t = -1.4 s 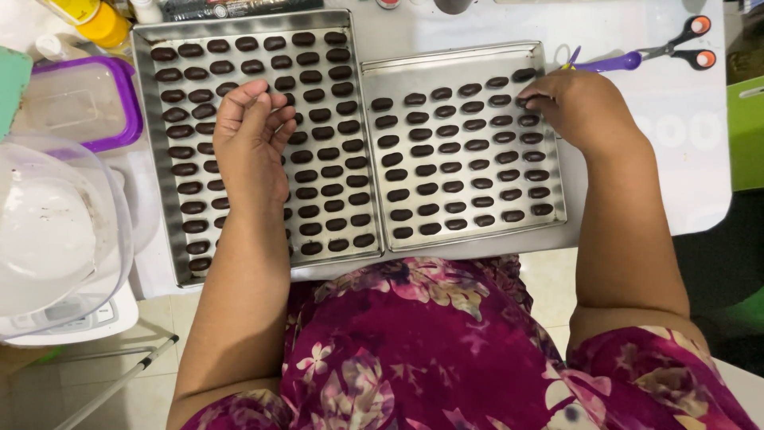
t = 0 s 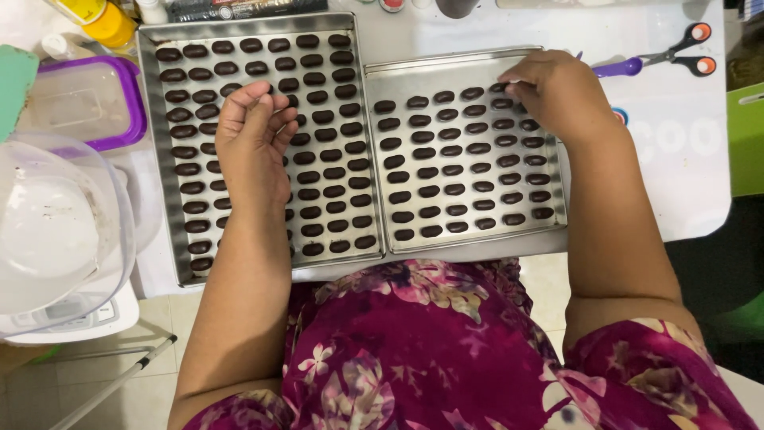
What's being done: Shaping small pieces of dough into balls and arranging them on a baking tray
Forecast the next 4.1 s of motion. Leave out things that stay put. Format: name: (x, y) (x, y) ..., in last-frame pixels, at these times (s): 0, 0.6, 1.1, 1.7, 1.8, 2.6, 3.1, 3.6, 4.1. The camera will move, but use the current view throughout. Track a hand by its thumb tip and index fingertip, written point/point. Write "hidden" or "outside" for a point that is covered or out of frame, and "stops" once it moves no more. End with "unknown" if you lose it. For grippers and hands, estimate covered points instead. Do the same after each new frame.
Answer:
left hand: (266, 99)/(265, 90) (267, 100)/(266, 89) (266, 100)/(265, 89) (230, 93)/(269, 116) (234, 94)/(271, 123) (268, 107)/(264, 92) stops
right hand: (510, 90)/(499, 80) (501, 102)/(495, 90) (503, 85)/(506, 90) (469, 99)/(466, 100) (480, 102)/(462, 94) (445, 100)/(436, 93) (425, 102)/(418, 92) (412, 105)/(405, 94) (390, 110)/(381, 97)

